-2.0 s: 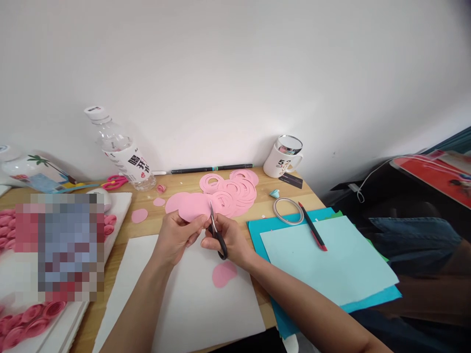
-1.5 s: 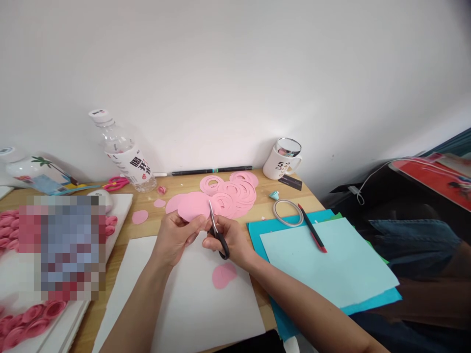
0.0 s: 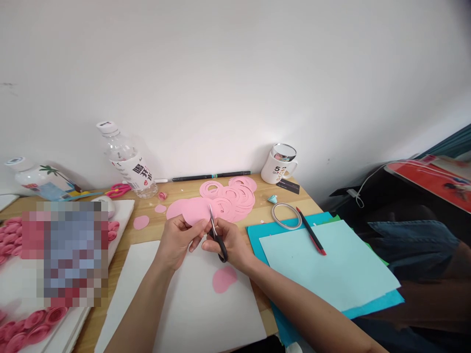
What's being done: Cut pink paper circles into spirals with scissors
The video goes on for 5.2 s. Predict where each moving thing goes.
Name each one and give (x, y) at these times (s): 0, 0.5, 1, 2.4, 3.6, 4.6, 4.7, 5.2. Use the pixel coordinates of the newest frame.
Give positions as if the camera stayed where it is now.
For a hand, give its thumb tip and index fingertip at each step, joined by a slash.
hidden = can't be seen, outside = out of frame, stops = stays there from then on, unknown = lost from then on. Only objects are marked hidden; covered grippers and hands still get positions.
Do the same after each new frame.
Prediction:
left hand: (207, 222)/(202, 231) (206, 219)/(197, 228) (204, 217)/(200, 229) (204, 218)/(197, 229) (206, 221)/(201, 230) (199, 213)/(196, 222) (201, 214)/(197, 224) (206, 220)/(202, 231)

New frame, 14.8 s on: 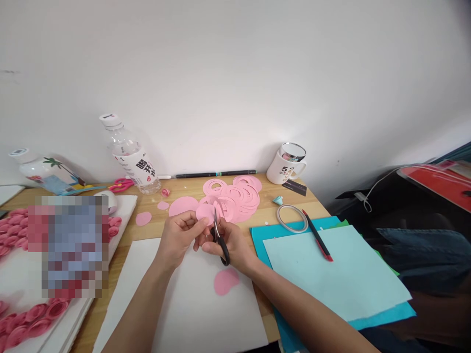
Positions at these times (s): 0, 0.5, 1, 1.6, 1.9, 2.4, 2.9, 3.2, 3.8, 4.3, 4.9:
black-handled scissors: (219, 236) (219, 235) (218, 235) (218, 234) (219, 232) (219, 231) (240, 210) (246, 204) (238, 208) (252, 201) (241, 208)
pink paper circle cut into a spiral: (208, 213) (207, 211) (206, 210) (212, 214) (214, 212) (215, 210) (210, 219) (209, 218) (216, 209) (226, 206) (224, 206)
small pink paper offcut: hidden hidden hidden hidden hidden hidden (188, 203) (181, 203) (200, 209) (218, 249) (218, 249)
left hand: (209, 218)/(206, 229) (207, 219)/(204, 229) (205, 215)/(199, 225) (210, 220)/(201, 231) (210, 221)/(204, 228) (207, 216)/(200, 226) (197, 210)/(193, 216) (188, 210)/(187, 214) (205, 214)/(206, 212) (199, 219)/(200, 216) (190, 219)/(189, 212)
right hand: (202, 253)/(209, 236) (203, 253)/(210, 236) (202, 253)/(211, 238) (202, 254)/(209, 239) (204, 250)/(210, 235) (204, 251)/(211, 235) (227, 211)/(231, 213) (235, 205)/(241, 198) (222, 214)/(229, 208) (242, 199)/(246, 195) (235, 207)/(239, 199)

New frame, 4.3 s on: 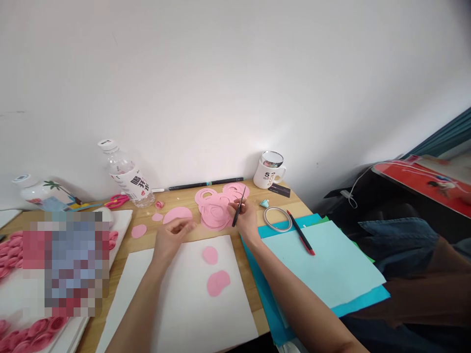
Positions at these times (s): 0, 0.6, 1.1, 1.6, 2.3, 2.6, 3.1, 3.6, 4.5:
black-handled scissors: (239, 207) (229, 214) (244, 205) (225, 214) (233, 210) (237, 207) (232, 211) (230, 212) (225, 215)
pink paper circle cut into a spiral: (216, 214) (214, 214) (220, 205) (214, 213) (215, 215) (213, 210) (201, 224) (210, 219) (203, 225)
large pink paper circle: (178, 217) (179, 218) (180, 218) (177, 205) (172, 211) stops
left hand: (192, 227)/(193, 224) (183, 229)/(183, 223) (175, 223)/(180, 225) (178, 214)/(177, 210) (183, 217)/(186, 216) (194, 219)/(206, 216) (191, 220)/(193, 210) (190, 220)/(187, 214) (188, 216)/(197, 212)
right hand: (229, 207)/(234, 203) (223, 214)/(227, 207) (233, 204)/(241, 200) (212, 219)/(218, 213) (226, 211)/(231, 208) (222, 213)/(230, 207) (216, 217)/(224, 209) (219, 219)/(224, 212) (213, 226)/(219, 216)

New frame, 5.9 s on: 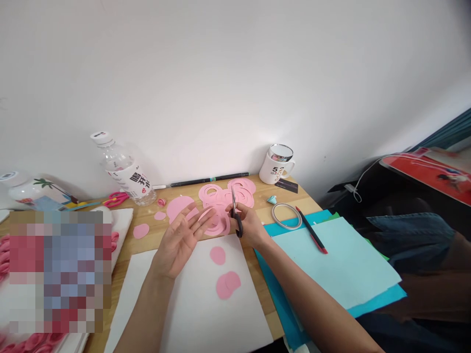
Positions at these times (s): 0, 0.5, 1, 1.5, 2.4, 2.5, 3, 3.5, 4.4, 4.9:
black-handled scissors: (235, 212) (234, 213) (253, 200) (236, 208) (224, 220) (225, 219) (230, 218) (220, 225) (211, 245) (214, 242)
pink paper circle cut into a spiral: (217, 220) (217, 220) (231, 208) (238, 201) stops
large pink paper circle: (180, 207) (180, 207) (180, 210) (178, 212) (190, 195) (201, 205) (210, 216) (182, 209) (185, 214) (185, 219)
left hand: (189, 216)/(198, 203) (193, 217)/(187, 206) (185, 225)/(188, 215) (174, 232)/(182, 228) (184, 213)/(181, 214) (196, 218)/(194, 221) (216, 228)/(215, 229) (187, 211)/(194, 220) (201, 221)/(197, 233) (202, 223)/(199, 236)
right hand: (223, 220)/(228, 213) (222, 220)/(227, 212) (241, 199)/(244, 194) (222, 214)/(223, 210) (210, 236)/(214, 224) (209, 233)/(214, 223) (214, 226)/(216, 217) (208, 233)/(208, 229) (198, 266)/(204, 249) (201, 260)/(209, 246)

